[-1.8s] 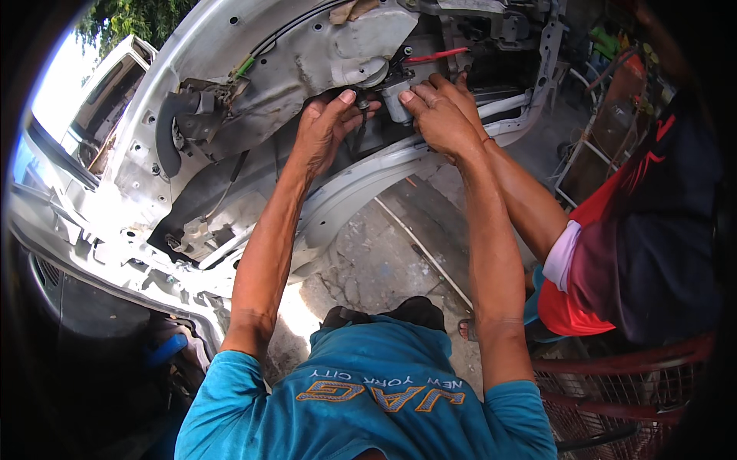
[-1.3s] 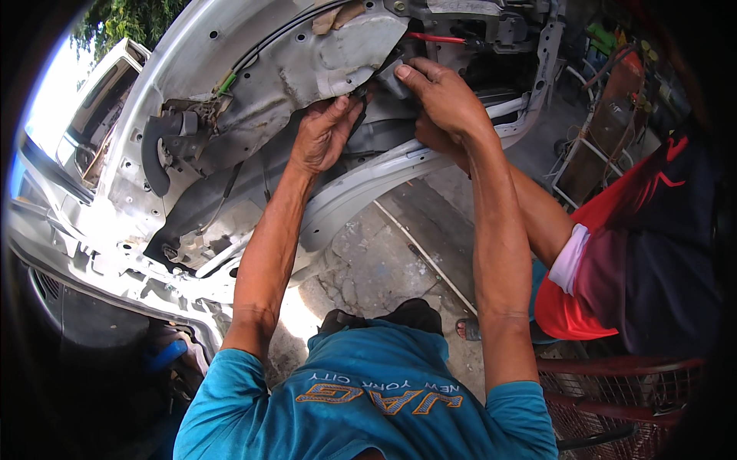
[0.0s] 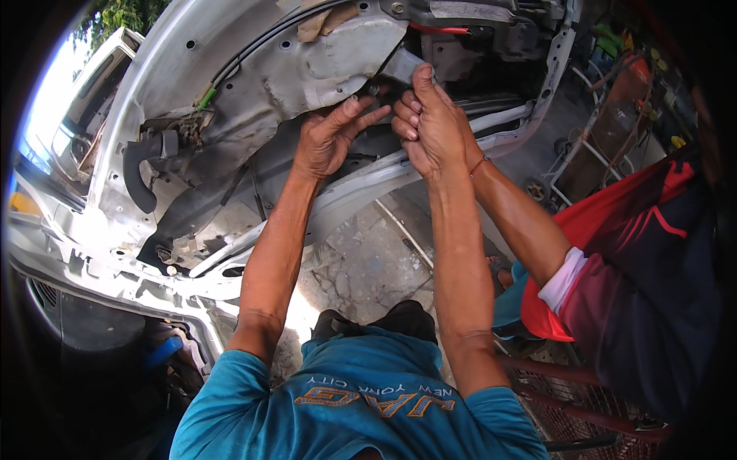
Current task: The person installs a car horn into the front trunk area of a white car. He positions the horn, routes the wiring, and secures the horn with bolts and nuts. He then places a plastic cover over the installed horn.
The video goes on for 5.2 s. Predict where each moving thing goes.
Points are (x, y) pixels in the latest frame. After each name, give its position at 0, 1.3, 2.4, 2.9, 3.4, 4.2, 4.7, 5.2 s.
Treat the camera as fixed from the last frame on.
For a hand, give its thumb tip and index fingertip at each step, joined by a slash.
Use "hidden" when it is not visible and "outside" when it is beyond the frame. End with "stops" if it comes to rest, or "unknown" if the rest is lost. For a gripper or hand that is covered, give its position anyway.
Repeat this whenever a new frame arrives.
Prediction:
gray motor assembly with red wire and metal arm: (398, 67) (405, 52) (413, 55) (416, 56) (417, 53) (414, 55) (410, 63) (415, 59)
left hand: (348, 107)/(355, 84) (333, 104)/(335, 64) (308, 85)/(327, 53) (302, 86)/(322, 53) (306, 88)/(321, 56) (336, 100)/(332, 65) (328, 101)/(321, 62) (331, 104)/(322, 66)
right hand: (426, 66)/(410, 85) (419, 46)/(413, 69) (435, 58)/(421, 71) (431, 59)/(425, 79) (427, 52)/(424, 74) (437, 58)/(424, 78) (428, 66)/(418, 84) (426, 59)/(420, 79)

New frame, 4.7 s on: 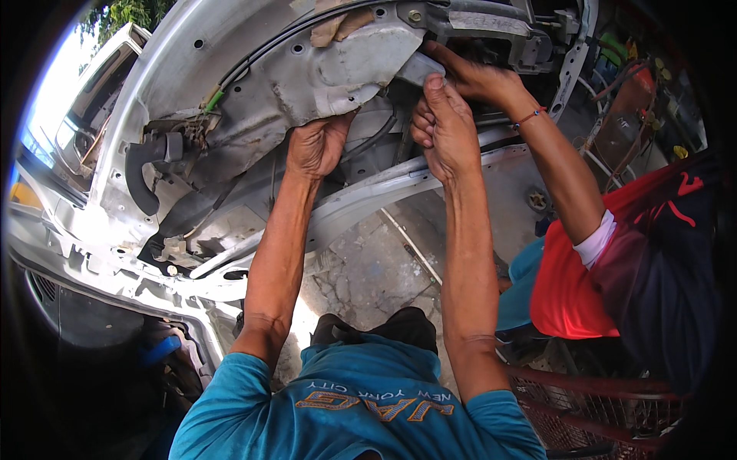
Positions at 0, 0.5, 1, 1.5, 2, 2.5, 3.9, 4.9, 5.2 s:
gray motor assembly with red wire and metal arm: (417, 70) (422, 67) (425, 74) (422, 85) (422, 79) (427, 78) (440, 89) (433, 85) (411, 101)
small metal bolt: hidden hidden hidden hidden hidden hidden (411, 269) (419, 176) (423, 46)
left hand: (334, 106)/(328, 67) (337, 109)/(328, 71) (332, 104)/(332, 66) (332, 92)/(330, 63) (307, 96)/(321, 70) (319, 97)/(334, 66) (348, 119)/(374, 102) (342, 110)/(364, 88) (339, 106)/(359, 79)
right hand: (435, 74)/(425, 92) (434, 67)/(426, 87) (442, 77)/(430, 94) (444, 97)/(431, 113) (436, 85)/(423, 99) (448, 83)/(431, 97) (421, 262)/(414, 265) (431, 176)/(421, 168) (413, 48)/(415, 56)

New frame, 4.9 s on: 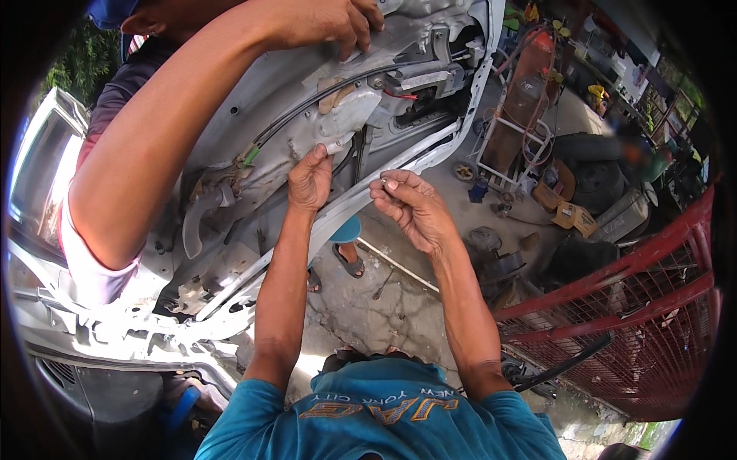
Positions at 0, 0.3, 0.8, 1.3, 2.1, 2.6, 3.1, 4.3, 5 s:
gray motor assembly with red wire and metal arm: (378, 117) (365, 131) hidden hidden hidden (360, 132) hidden (383, 119) (388, 118)
small metal bolt: (383, 182) (377, 100) (361, 81) stops
small metal bolt: hidden hidden hidden hidden hidden hidden hidden (355, 166) (350, 141)
left hand: (320, 147)/(327, 126) (318, 145)/(322, 120) (319, 141)/(323, 122) (314, 149)/(323, 129) (322, 147)/(330, 126) (323, 147)/(332, 127) (324, 147)/(334, 127) (339, 151)/(342, 141) (342, 153)/(352, 146)
right hand: (392, 180)/(383, 176) (373, 103)/(372, 106) (359, 86)/(367, 85) (364, 97)/(368, 88) (361, 93)/(378, 95) (361, 93)/(379, 96) (356, 90)/(375, 93) (364, 154)/(357, 160) (348, 144)/(351, 142)

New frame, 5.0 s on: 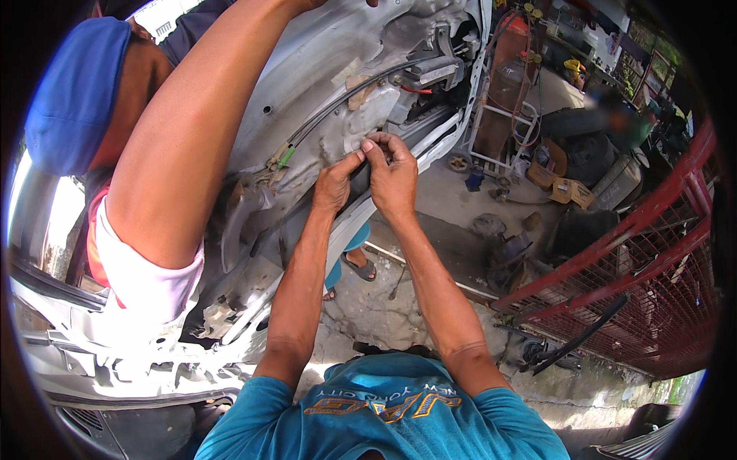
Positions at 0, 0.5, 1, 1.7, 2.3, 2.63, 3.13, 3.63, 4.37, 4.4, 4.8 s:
small metal bolt: hidden hidden hidden hidden hidden (395, 286) (352, 130) (341, 118) (337, 120) (337, 119) (340, 112)
left hand: (358, 152)/(365, 145) (355, 155)/(364, 148) (357, 158)/(366, 150) (357, 158)/(369, 149) (359, 157)/(367, 148) (359, 155)/(367, 144) (352, 156)/(363, 142) (344, 161)/(356, 132) (335, 149)/(346, 123) (340, 155)/(348, 126) (339, 156)/(346, 128)
right hand: (367, 141)/(368, 140) (366, 147)/(372, 140) (367, 147)/(374, 145) (366, 143)/(378, 150) (369, 150)/(380, 162) (397, 274)/(394, 271) (357, 134)/(360, 122) (346, 126)/(351, 113) (342, 122)/(355, 120) stops

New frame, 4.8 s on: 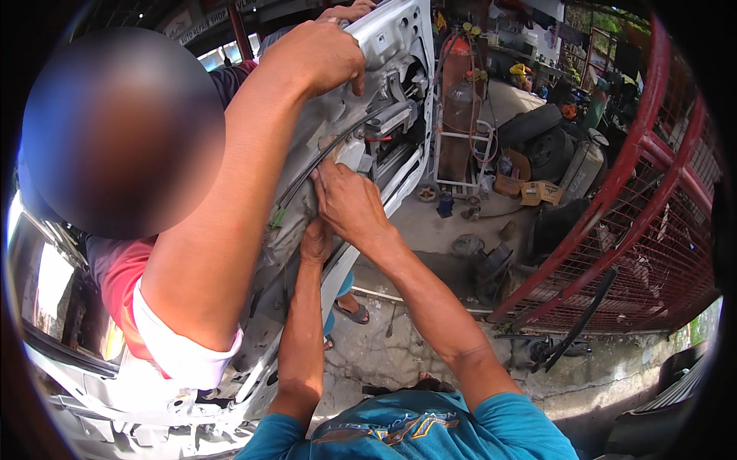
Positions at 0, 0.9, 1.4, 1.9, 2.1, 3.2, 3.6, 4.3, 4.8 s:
gray motor assembly with red wire and metal arm: (364, 163) (357, 168) (325, 186) (339, 183) (347, 176) (323, 201) (329, 209) hidden hidden
left hand: (319, 209)/(320, 182) (302, 209)/(302, 187) (284, 221)/(281, 196) (313, 239)/(305, 229) (341, 223)/(326, 215) (369, 171)/(354, 182) (366, 180)/(355, 188) (356, 229)/(350, 231) (354, 234)/(340, 250)
right hand: (316, 179)/(329, 176) (307, 180)/(321, 180) (290, 200)/(300, 202) (357, 225)/(364, 227) (383, 194)/(386, 185) (368, 175)/(368, 182) (374, 175)/(369, 181) (377, 177)/(378, 189) (391, 203)/(378, 197)

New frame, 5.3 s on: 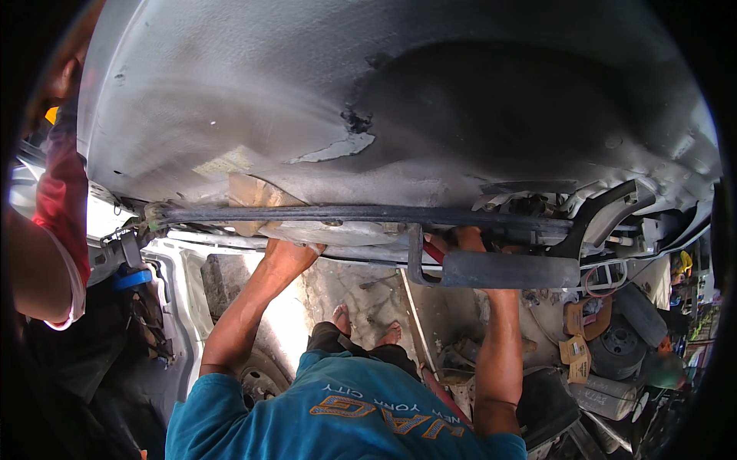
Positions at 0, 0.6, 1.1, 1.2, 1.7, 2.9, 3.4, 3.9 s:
gray motor assembly with red wire and metal arm: hidden hidden (382, 202) (377, 197) (350, 196) (348, 191) (345, 190) (361, 183)
left hand: (322, 229)/(322, 219) (311, 231)/(310, 217) (294, 209)/(284, 205) (292, 211)/(282, 209) (343, 261)/(321, 267) (375, 216)/(370, 210) (379, 220)/(367, 215) (365, 222)/(358, 213)
right hand: (435, 239)/(441, 223) (424, 243)/(429, 234) (375, 235)/(400, 240) (370, 221)/(396, 237) (380, 211)/(388, 225) (388, 211)/(396, 224) (410, 199)/(430, 195) (413, 194)/(419, 188)

